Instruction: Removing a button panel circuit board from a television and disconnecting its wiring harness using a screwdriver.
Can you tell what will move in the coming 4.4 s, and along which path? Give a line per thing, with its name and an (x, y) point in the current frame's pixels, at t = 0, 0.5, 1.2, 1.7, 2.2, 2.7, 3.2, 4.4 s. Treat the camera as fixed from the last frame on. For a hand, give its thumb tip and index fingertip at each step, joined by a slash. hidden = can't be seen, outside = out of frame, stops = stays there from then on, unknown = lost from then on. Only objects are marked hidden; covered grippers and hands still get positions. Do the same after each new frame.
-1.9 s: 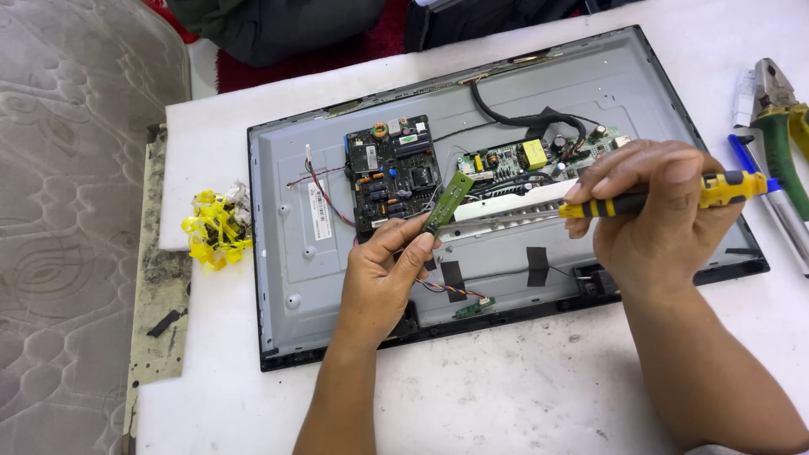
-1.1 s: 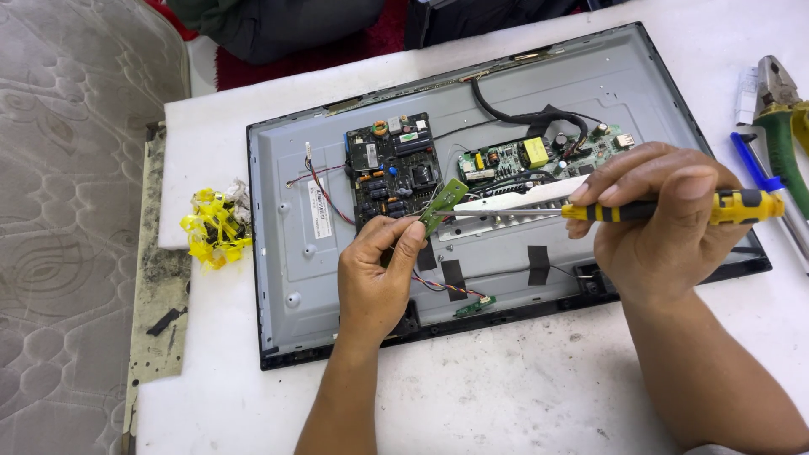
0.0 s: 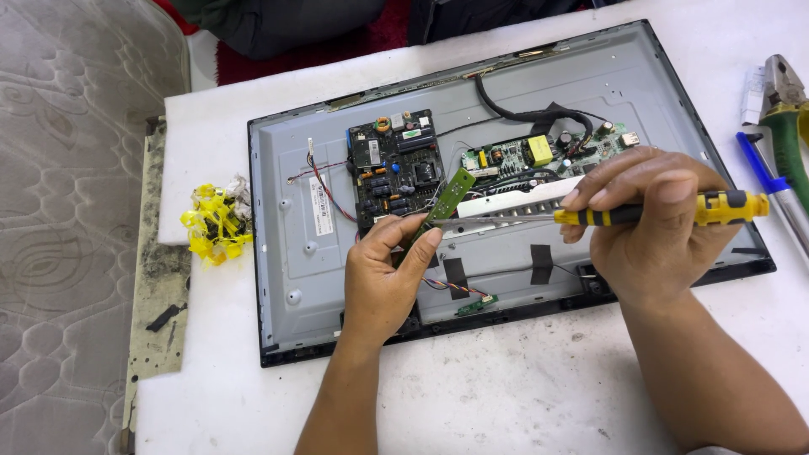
yellow and black screwdriver: (599, 217) (592, 229) (590, 240) (592, 241) (594, 231) (660, 263) (494, 235) (480, 239)
narrow green button circuit board: (441, 210) (447, 209) (452, 213) (459, 212) (455, 220) (442, 217) (448, 217) (455, 229)
left hand: (435, 235)/(434, 218) (431, 232)/(442, 229) (429, 228)/(448, 258) (439, 233)/(451, 237) (438, 243)/(450, 229) (431, 239)/(432, 221) (437, 241)/(443, 216) (444, 247)/(452, 223)
right hand: (672, 178)/(601, 203) (649, 205)/(590, 218) (641, 225)/(587, 228) (642, 227)/(591, 229) (648, 212)/(595, 221) (728, 219)/(670, 223) (458, 229)/(462, 216) (471, 241)/(477, 229)

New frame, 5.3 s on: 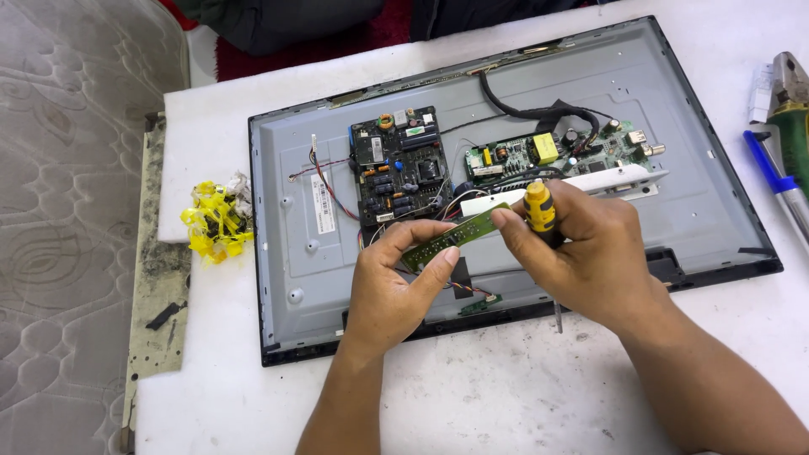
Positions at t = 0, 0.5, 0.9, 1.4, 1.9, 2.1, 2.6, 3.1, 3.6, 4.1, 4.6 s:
yellow and black screwdriver: (546, 230) (527, 253) (512, 266) (522, 249) (524, 237) (526, 232) (530, 243) (529, 253) (524, 253) (531, 240) (642, 138)
narrow green button circuit board: (458, 235) (453, 237) (453, 243) (454, 236) (444, 235) (441, 233) (447, 238) (466, 288) (471, 285) (453, 257) (451, 239)
left hand: (453, 252)/(454, 230) (438, 255)/(442, 231) (429, 254)/(433, 230) (420, 241)/(438, 230) (371, 241)/(403, 239) (374, 228)/(391, 221) (445, 249)/(447, 235) (474, 278)/(467, 277) (477, 278)/(464, 279) (435, 241)/(440, 224) (448, 258)/(459, 243)
right hand: (501, 217)/(526, 234) (484, 241)/(516, 249) (470, 259)/(487, 252) (479, 241)/(494, 240) (485, 224)/(499, 236) (486, 217)/(500, 231) (492, 189)/(498, 218) (473, 214)/(491, 237) (467, 216)/(490, 237) (487, 188)/(490, 211) (741, 49)/(632, 112)

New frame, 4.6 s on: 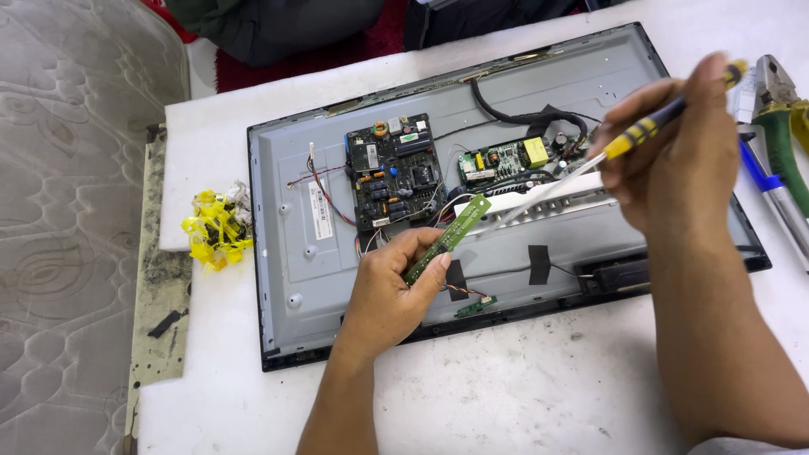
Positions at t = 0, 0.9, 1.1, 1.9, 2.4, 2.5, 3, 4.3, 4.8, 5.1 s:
yellow and black screwdriver: (628, 139) (621, 188) (611, 189) (620, 193) (620, 197) (615, 200) (621, 192) (615, 200) (612, 207) (607, 211)
narrow green button circuit board: (447, 240) (462, 260) (462, 261) (464, 259) (462, 260) (464, 260) (464, 261) (469, 255) (471, 255) (478, 254)
left hand: (445, 259)/(456, 244) (459, 279)/(461, 244) (460, 279)/(462, 244) (465, 275)/(464, 241) (464, 275)/(463, 241) (466, 276)/(466, 241) (466, 276)/(465, 241) (470, 274)/(468, 238) (468, 275)/(469, 238) (473, 275)/(476, 239)
right hand: (718, 53)/(619, 114) (638, 143)/(634, 172) (625, 148)/(624, 176) (639, 152)/(636, 176) (639, 155)/(637, 181) (631, 160)/(630, 185) (645, 153)/(641, 178) (632, 163)/(626, 186) (634, 172)/(625, 191) (629, 180)/(617, 197)

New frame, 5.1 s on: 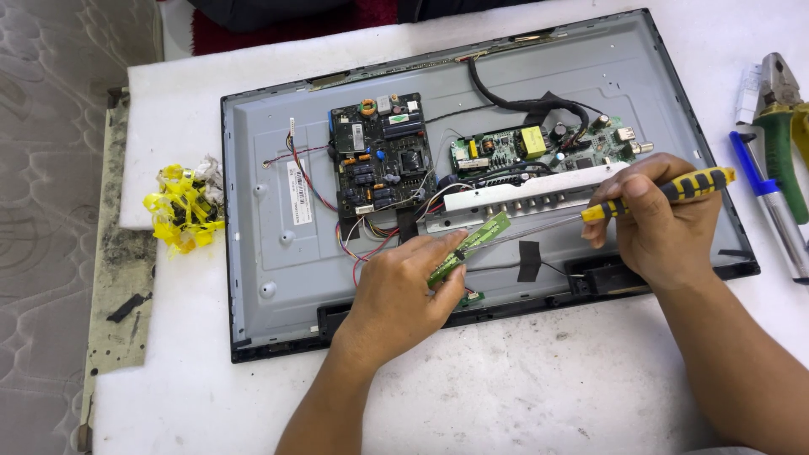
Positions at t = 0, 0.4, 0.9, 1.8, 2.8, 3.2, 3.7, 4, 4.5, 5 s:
yellow and black screwdriver: (603, 210) (607, 209) (618, 200) (612, 251) (602, 260) (582, 271) (571, 279) (584, 269) (594, 212) (535, 212)
narrow green button circuit board: (465, 249) (464, 248) (461, 235) (455, 223) (457, 220) (462, 225) (462, 229) (461, 228) (466, 227) (474, 254)
left hand: (459, 271)/(463, 232) (457, 269)/(464, 231) (449, 254)/(459, 219) (435, 240)/(449, 209) (422, 237)/(449, 209) (419, 225)/(460, 213) (406, 222)/(460, 213) (406, 221)/(462, 217) (441, 253)/(463, 214) (456, 270)/(484, 227)
right hand: (629, 179)/(614, 195) (630, 175)/(619, 193) (652, 166)/(636, 186) (638, 239)/(627, 235) (631, 257)/(614, 247) (603, 262)/(585, 257) (589, 272)/(571, 267) (608, 257)/(590, 254) (619, 249)/(611, 206) (519, 257)/(518, 228)

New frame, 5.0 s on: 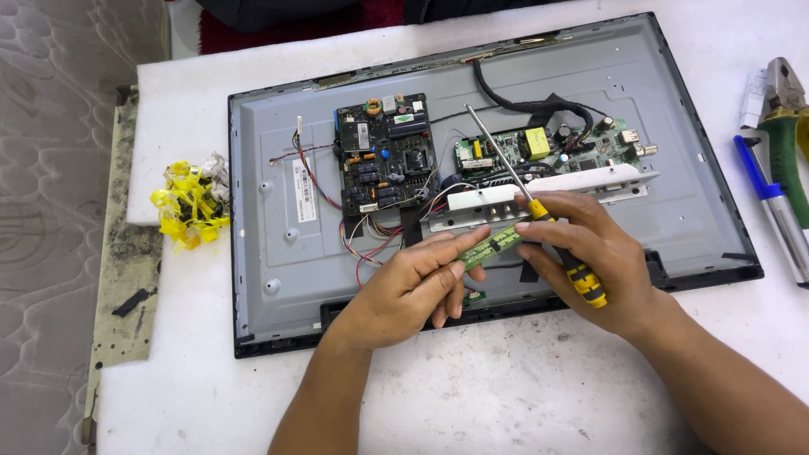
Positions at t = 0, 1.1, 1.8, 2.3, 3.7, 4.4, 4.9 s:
yellow and black screwdriver: (538, 212) (544, 224) (551, 220) (556, 216) (568, 211) (585, 205) (586, 209)
left hand: (459, 269)/(488, 227) (460, 245)/(474, 240) (441, 237)/(460, 234) (447, 247)/(461, 230) (465, 255)/(474, 246) stops
right hand: (522, 257)/(522, 228) (526, 259)/(530, 244) (530, 253)/(536, 242) (535, 250)/(544, 240) (557, 235)/(562, 229) (542, 240)/(562, 227) (555, 238)/(567, 231)

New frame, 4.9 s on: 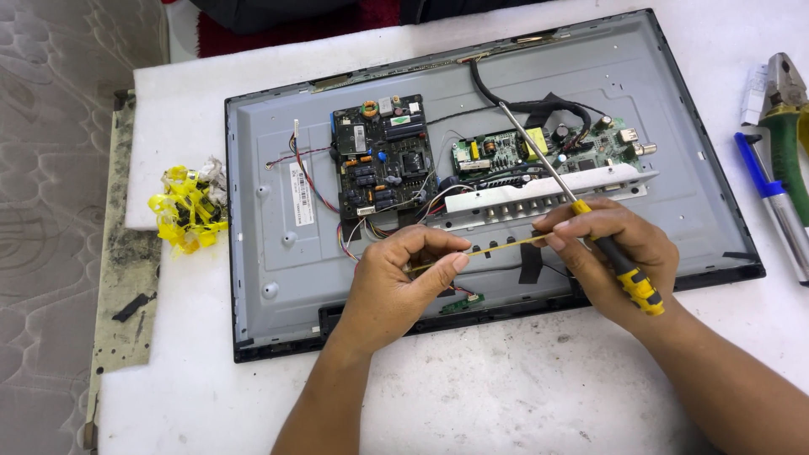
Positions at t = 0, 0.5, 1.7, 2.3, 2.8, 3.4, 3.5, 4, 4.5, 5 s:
yellow and black screwdriver: (583, 211) (579, 205) (575, 207) (566, 214) (567, 212) (563, 215) (562, 215) (553, 222) stops
narrow green button circuit board: (480, 252) (481, 246) (490, 246) (488, 248) (496, 251) stops
left hand: (464, 259)/(468, 249) (469, 260)/(469, 238) (469, 257)/(471, 246) (472, 257)/(473, 249) (480, 261)/(481, 251) (481, 261)/(484, 251) (481, 262)/(484, 251) (489, 266)/(490, 255) (490, 266)/(492, 256) (488, 275)/(491, 249)
right hand: (552, 241)/(564, 233) (543, 242)/(555, 226) (532, 253)/(551, 230) (531, 251)/(546, 240) (523, 263)/(547, 239) (524, 257)/(542, 240) (524, 259)/(543, 239) (518, 264)/(529, 245) (516, 266)/(529, 247) (519, 258)/(526, 244)

